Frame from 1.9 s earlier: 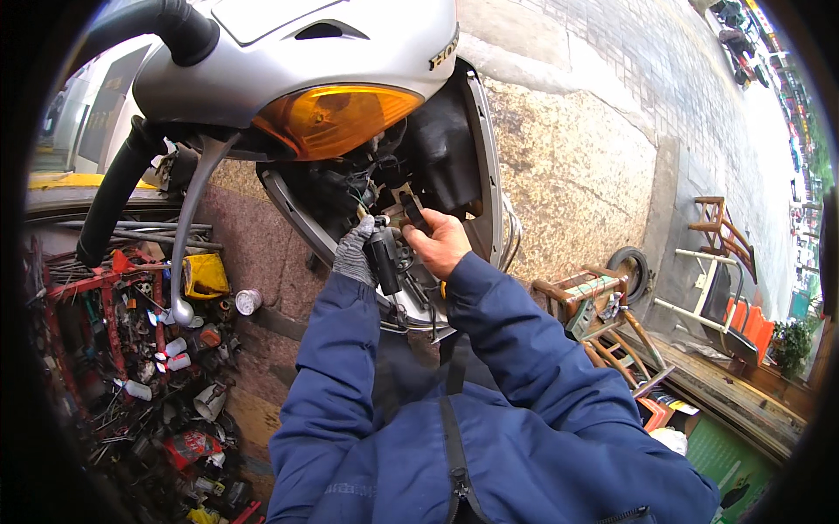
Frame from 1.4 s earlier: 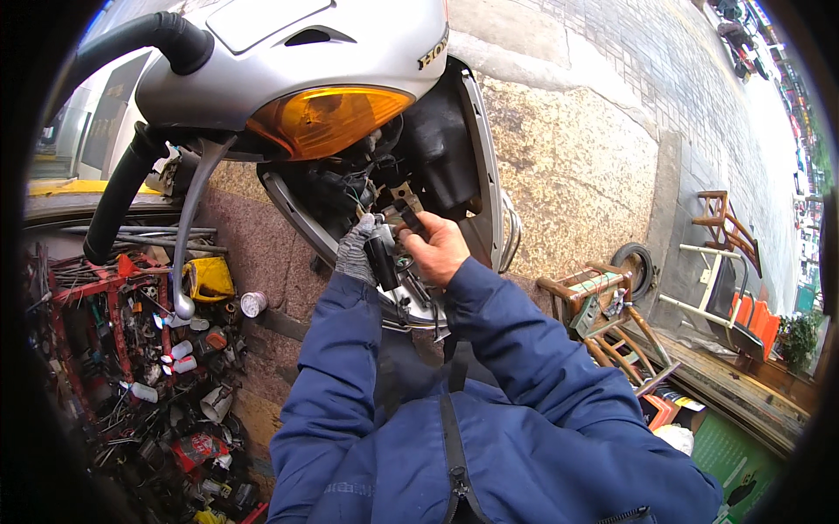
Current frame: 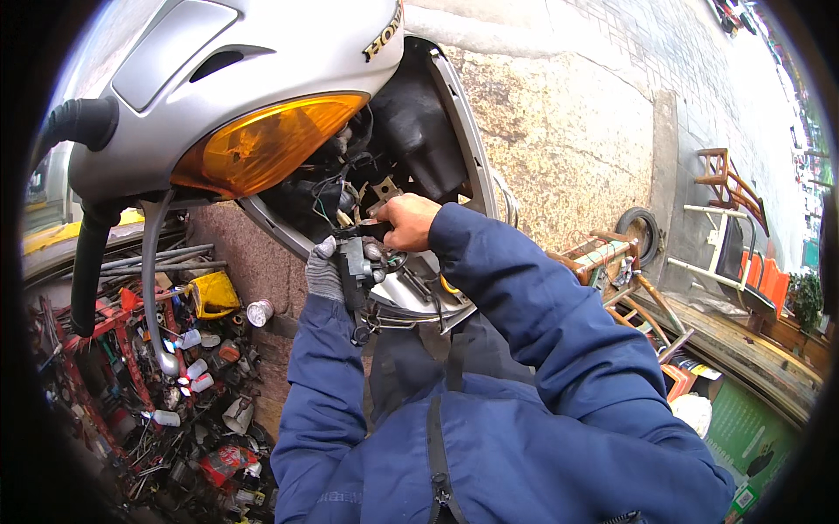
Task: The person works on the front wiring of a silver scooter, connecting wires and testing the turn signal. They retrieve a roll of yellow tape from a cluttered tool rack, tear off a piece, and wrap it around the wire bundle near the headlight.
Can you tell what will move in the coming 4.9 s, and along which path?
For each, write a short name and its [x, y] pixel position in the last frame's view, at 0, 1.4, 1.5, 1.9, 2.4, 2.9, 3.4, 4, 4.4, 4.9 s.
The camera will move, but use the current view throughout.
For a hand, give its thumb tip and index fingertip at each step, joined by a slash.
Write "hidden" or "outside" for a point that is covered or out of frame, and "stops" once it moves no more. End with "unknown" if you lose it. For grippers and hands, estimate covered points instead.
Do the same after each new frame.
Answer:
black and grey ignition switch assembly with keys: [353, 259] [358, 260] [358, 260] [357, 258] [361, 255] [364, 254] [367, 254] [367, 245] [363, 236] [365, 249]
roll of black electrical tape: [379, 224] [379, 228] [379, 228] [383, 226] [387, 225] [387, 227] [371, 232] [321, 227] [310, 217] [316, 224]
left hand: [327, 241]/[367, 227] [329, 241]/[372, 225] [330, 240]/[371, 225] [334, 236]/[365, 224] [348, 236]/[366, 227] [358, 231]/[364, 221] [366, 226]/[363, 219] [376, 226]/[368, 214] [376, 229]/[363, 215] [347, 215]/[353, 210]
right hand: [391, 239]/[379, 226] [389, 243]/[393, 234] [389, 242]/[394, 233] [391, 240]/[394, 231] [398, 239]/[393, 228] [398, 244]/[384, 240] [393, 252]/[374, 237] [343, 233]/[335, 222] [324, 226]/[326, 215] [320, 205]/[325, 197]

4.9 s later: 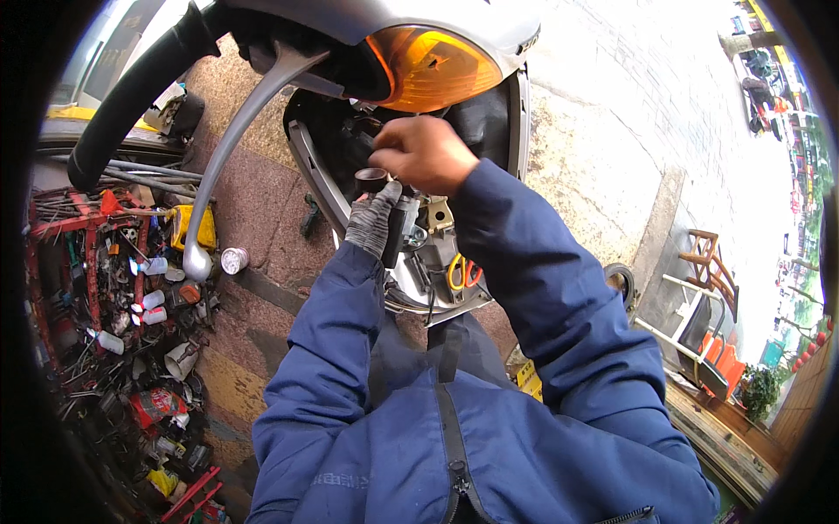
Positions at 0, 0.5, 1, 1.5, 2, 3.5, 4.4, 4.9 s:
black and grey ignition switch assembly with keys: [397, 220] [388, 229] [390, 230] [383, 233] [390, 239] hidden [385, 235] [388, 231]
roll of black electrical tape: [371, 178] [399, 194] [406, 197] [421, 205] [448, 213] [366, 190] [401, 193] [392, 187]
left hand: [392, 182]/[395, 179] [381, 186]/[403, 203] [381, 204]/[409, 214] [376, 217]/[400, 219] [405, 217]/[415, 219] [419, 210]/[406, 195] [376, 186]/[407, 208] [370, 181]/[407, 218]
right hand: [385, 160]/[388, 155] [401, 191]/[388, 189] [411, 199]/[404, 199] [432, 210]/[430, 214] [440, 226]/[445, 222] [371, 203]/[384, 187] [413, 197]/[389, 177] [397, 195]/[381, 192]

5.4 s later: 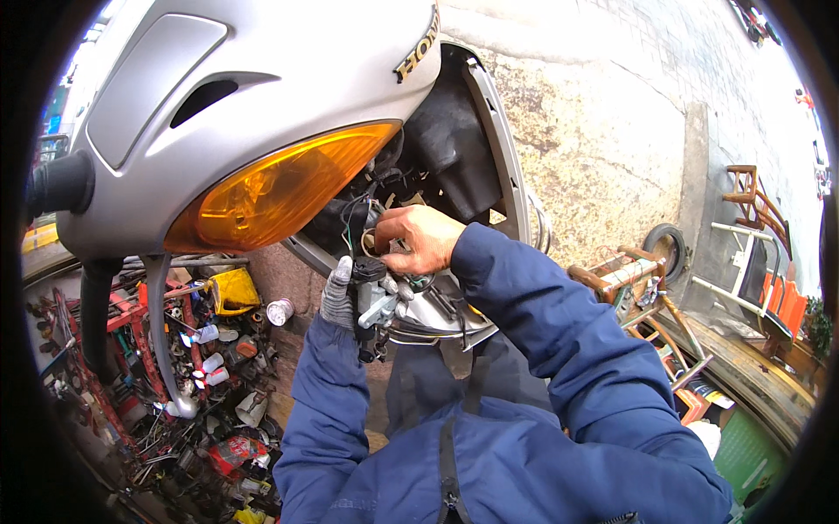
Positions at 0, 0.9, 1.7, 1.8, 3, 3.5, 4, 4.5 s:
black and grey ignition switch assembly with keys: [371, 297] [367, 296] [370, 291] [369, 291] [371, 285] [375, 281] [384, 278] [377, 279]
roll of black electrical tape: [375, 244] [392, 248] [402, 276] [401, 277] [434, 247] hidden hidden hidden
left hand: [336, 257]/[389, 285] [367, 303]/[386, 290] [383, 289]/[389, 268] [385, 288]/[389, 269] [387, 279]/[387, 252] [397, 280]/[389, 247] [417, 286]/[399, 248] [398, 269]/[394, 250]
right hand: [391, 261]/[383, 250] [405, 269]/[398, 258] [419, 299]/[408, 285] [419, 301]/[408, 286] [427, 262]/[437, 254] [409, 270]/[408, 267] [411, 285]/[411, 288] [411, 297]/[390, 286]

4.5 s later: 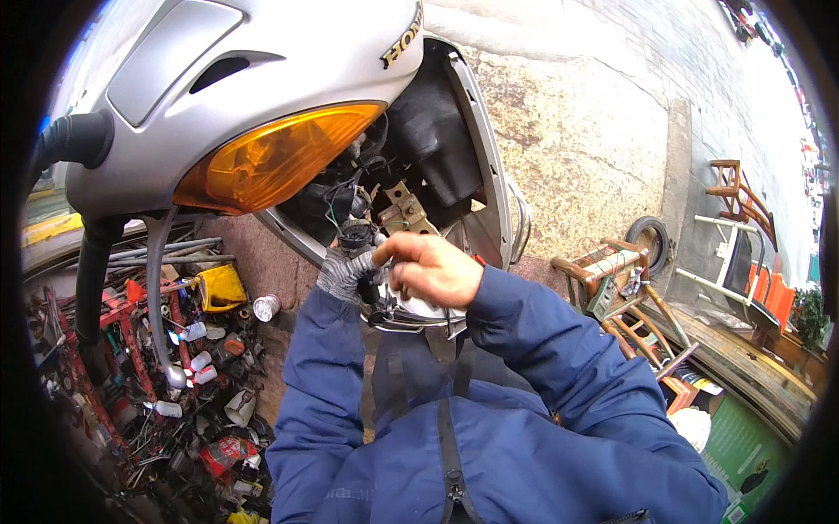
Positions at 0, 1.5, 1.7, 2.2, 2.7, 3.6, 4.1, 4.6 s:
black and grey ignition switch assembly with keys: [363, 262] [375, 261] [375, 260] [373, 265] [386, 263] [382, 269] [378, 266] [381, 259]
left hand: [383, 251]/[379, 234] [403, 261]/[391, 228] [401, 261]/[388, 231] [387, 256]/[377, 233] [383, 237]/[378, 223] [370, 224]/[368, 233] [363, 212]/[364, 223] [363, 199]/[363, 220]
right hand: [396, 276]/[376, 265] [401, 241]/[396, 241] [402, 243]/[398, 248] [410, 279]/[406, 278] [395, 297]/[398, 274] [397, 290]/[395, 299] [398, 289]/[390, 290] [443, 323]/[442, 304]

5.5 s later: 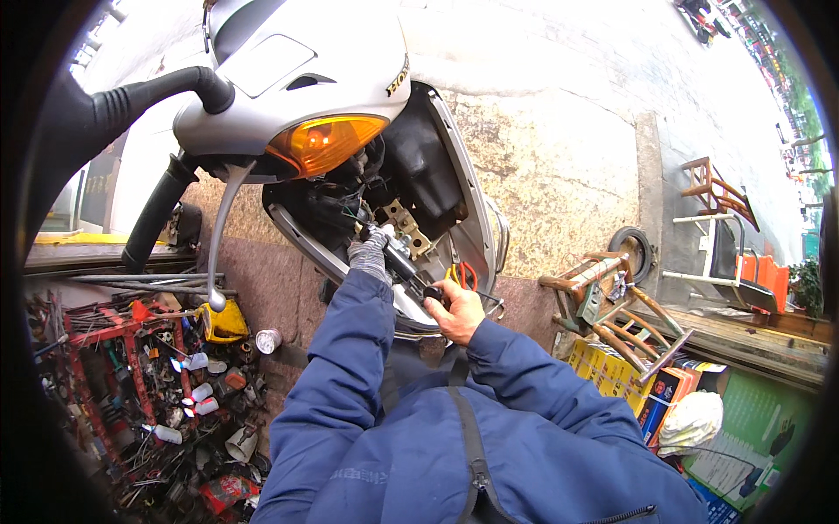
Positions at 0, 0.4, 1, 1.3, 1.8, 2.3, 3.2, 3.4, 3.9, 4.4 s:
black and grey ignition switch assembly with keys: [399, 262] [394, 256] [399, 258] [403, 258] [405, 257] [406, 259] [392, 265] [383, 278] [381, 288] [381, 291]
left hand: [388, 227]/[384, 228] [372, 215]/[376, 226] [399, 231]/[388, 222] [402, 236]/[390, 226] [401, 232]/[390, 226] [404, 234]/[388, 230] [369, 231]/[379, 233] [369, 238]/[381, 240] [367, 242]/[379, 240] [372, 222]/[386, 222]
right hand: [427, 302]/[433, 294] [426, 305]/[430, 299] [423, 301]/[427, 296] [428, 298]/[431, 294] [432, 293]/[436, 287] [440, 291]/[443, 281] [423, 322]/[428, 309] [419, 276]/[423, 270] [357, 229]/[362, 235] [360, 223]/[362, 232]

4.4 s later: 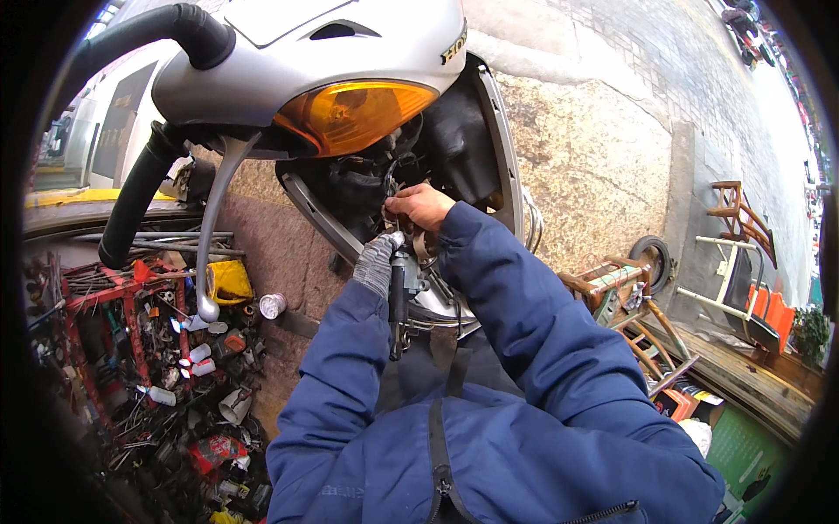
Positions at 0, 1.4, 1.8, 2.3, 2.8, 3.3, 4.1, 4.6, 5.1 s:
black and grey ignition switch assembly with keys: [400, 280] [359, 182] [355, 194] [356, 194] [341, 206] [353, 263] [327, 223] [331, 198] [335, 190]
roll of black electrical tape: [425, 245] [427, 222] [428, 240] [419, 253] [409, 266] [400, 279] [400, 256] hidden hidden
left hand: [398, 203]/[414, 205] [329, 171]/[351, 171] [331, 183]/[350, 180] [339, 187]/[353, 183] [326, 201]/[324, 186] [321, 254]/[356, 249] [327, 243]/[318, 215] [308, 187]/[319, 183] [310, 176]/[319, 175]
right hand: [385, 203]/[385, 213] [412, 183]/[397, 180] [409, 199]/[397, 191] [390, 222]/[391, 186] [396, 223]/[393, 188] [370, 252]/[367, 228] [380, 201]/[374, 210] [388, 204]/[385, 197] [390, 205]/[386, 200]

